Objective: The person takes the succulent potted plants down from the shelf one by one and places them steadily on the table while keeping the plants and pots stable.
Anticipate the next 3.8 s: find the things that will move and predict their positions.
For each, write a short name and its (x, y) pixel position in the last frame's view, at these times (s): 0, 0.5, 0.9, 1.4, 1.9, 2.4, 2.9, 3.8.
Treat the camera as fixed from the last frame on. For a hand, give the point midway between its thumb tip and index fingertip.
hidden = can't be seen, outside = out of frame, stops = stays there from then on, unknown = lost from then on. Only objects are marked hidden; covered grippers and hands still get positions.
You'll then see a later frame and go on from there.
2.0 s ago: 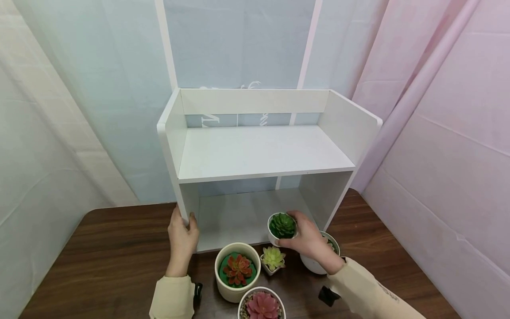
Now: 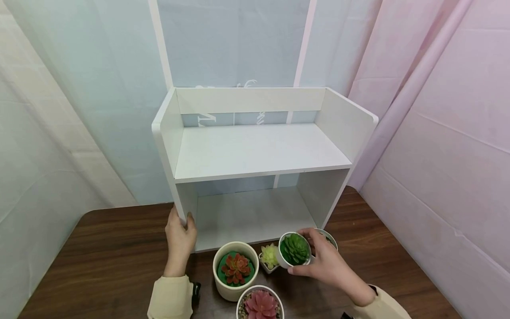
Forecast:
dark green succulent in small white pot: (294, 251) (296, 260) (298, 268) (299, 275) (298, 284) (300, 289) (301, 292) (298, 293)
right hand: (297, 255) (300, 267) (301, 274) (302, 281) (301, 291) (303, 296) stops

